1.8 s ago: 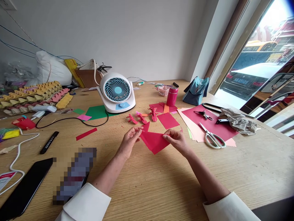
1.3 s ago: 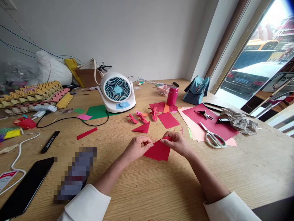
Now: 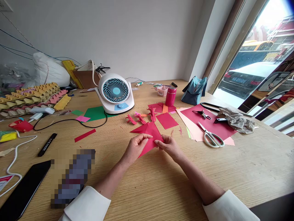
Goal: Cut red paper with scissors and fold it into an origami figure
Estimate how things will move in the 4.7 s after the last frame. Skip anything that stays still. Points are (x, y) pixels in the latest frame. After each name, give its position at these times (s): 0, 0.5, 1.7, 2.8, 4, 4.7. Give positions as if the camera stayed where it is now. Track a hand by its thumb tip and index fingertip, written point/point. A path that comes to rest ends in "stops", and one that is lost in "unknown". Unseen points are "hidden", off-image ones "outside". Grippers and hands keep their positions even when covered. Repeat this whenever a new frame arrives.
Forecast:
folded red paper triangle: (150, 138) (147, 133) (138, 125) (132, 124) (137, 128) (136, 129)
white-handled scissors: (210, 136) (203, 129) (184, 125) (157, 151) stops
left hand: (149, 138)/(152, 138) (144, 135)/(149, 133) (138, 131)/(140, 123) (131, 130)/(133, 119) (137, 135)/(141, 123) (136, 134)/(140, 124)
right hand: (154, 141)/(158, 145) (201, 130)/(203, 131) (186, 129)/(188, 131) (156, 156)/(156, 160) stops

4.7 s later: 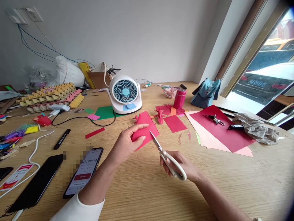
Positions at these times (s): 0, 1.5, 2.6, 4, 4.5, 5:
folded red paper triangle: (144, 130) (144, 130) (146, 132) (146, 138) (147, 139) (148, 142)
left hand: (144, 136)/(149, 125) (145, 136)/(146, 122) (148, 134)/(140, 117) (146, 131)/(135, 140) (147, 132)/(136, 141) (149, 134)/(138, 143)

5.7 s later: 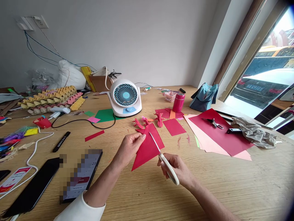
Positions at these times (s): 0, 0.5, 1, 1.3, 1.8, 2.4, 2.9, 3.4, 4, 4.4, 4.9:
folded red paper triangle: (148, 148) (149, 150) (147, 154) (149, 157) (149, 158) (147, 159) (148, 157) (150, 153) (157, 146) (160, 154) (159, 159)
white-handled scissors: (164, 160) (165, 160) (164, 161) (164, 161) (164, 161) (164, 160) (169, 151) (210, 143) (224, 153) stops
left hand: (146, 135)/(137, 144) (148, 136)/(137, 145) (147, 135)/(137, 145) (149, 138)/(139, 147) (149, 138)/(139, 147) (150, 138)/(140, 148) (149, 137)/(139, 146) (149, 137)/(146, 141) (150, 139)/(148, 137) (146, 142)/(150, 146) (151, 152)/(154, 151)
right hand: (160, 161)/(160, 168) (159, 161)/(162, 168) (158, 162)/(161, 170) (157, 163)/(164, 170) (157, 162)/(164, 170) (157, 161)/(163, 169) (164, 153)/(168, 160) (209, 146)/(215, 151) (183, 145)/(181, 140) (167, 160)/(165, 151) (168, 162)/(164, 155)

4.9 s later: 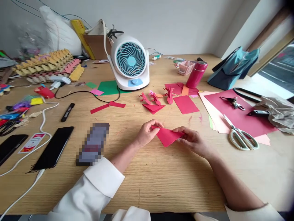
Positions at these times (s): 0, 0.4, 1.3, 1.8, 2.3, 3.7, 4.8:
folded red paper triangle: (168, 136) (167, 139) (169, 141) (169, 140) (170, 142) (169, 143) (169, 144)
left hand: (160, 129)/(163, 128) (158, 131)/(163, 134) (169, 149)/(171, 141) (169, 142)/(169, 145) (166, 139)/(166, 143) (165, 137)/(165, 139) (168, 139)/(165, 139)
right hand: (178, 139)/(174, 133) (178, 141)/(172, 137) (180, 143)/(178, 145) (178, 142)/(177, 144) (182, 141)/(181, 143) stops

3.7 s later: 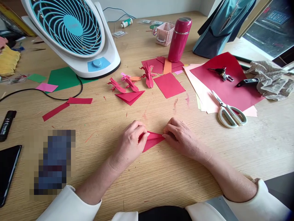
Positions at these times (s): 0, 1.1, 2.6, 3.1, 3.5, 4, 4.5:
folded red paper triangle: (152, 140) (151, 141) (151, 135) (150, 135) (150, 135) (148, 134) (153, 137)
red square paper sheet: (169, 85) (169, 85) (4, 90) (22, 85) (39, 80) (66, 72) (170, 94)
left hand: (146, 133)/(146, 137) (150, 136)/(147, 136) (32, 95)/(12, 95) unknown
right hand: (164, 134)/(167, 137) (164, 135)/(165, 138) (164, 132)/(166, 137) (162, 132)/(165, 135) (163, 133)/(165, 136) (162, 133)/(164, 136) (172, 139)/(171, 142)

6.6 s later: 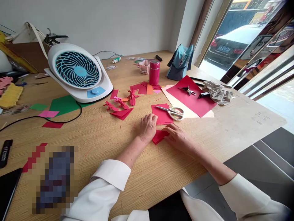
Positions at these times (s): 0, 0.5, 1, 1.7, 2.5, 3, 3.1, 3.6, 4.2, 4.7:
folded red paper triangle: (159, 136) (141, 131) (140, 135) (140, 137) (140, 137) (141, 135) (142, 135) (140, 136) (141, 141) (141, 138)
left hand: (155, 121)/(158, 120) (140, 130)/(137, 128) (138, 134)/(136, 135) (137, 134)/(136, 136) (135, 131)/(135, 135) (135, 132)/(135, 134) (134, 132)/(135, 133) (135, 133)/(133, 135) stops
right hand: (165, 136)/(162, 133) (148, 127)/(147, 129) (147, 132)/(147, 132) (147, 133)/(150, 134) (149, 132)/(153, 132) (150, 128)/(148, 126) (150, 125)/(149, 128) (152, 131)/(155, 135) (155, 136)/(156, 139) (156, 134)/(151, 135)

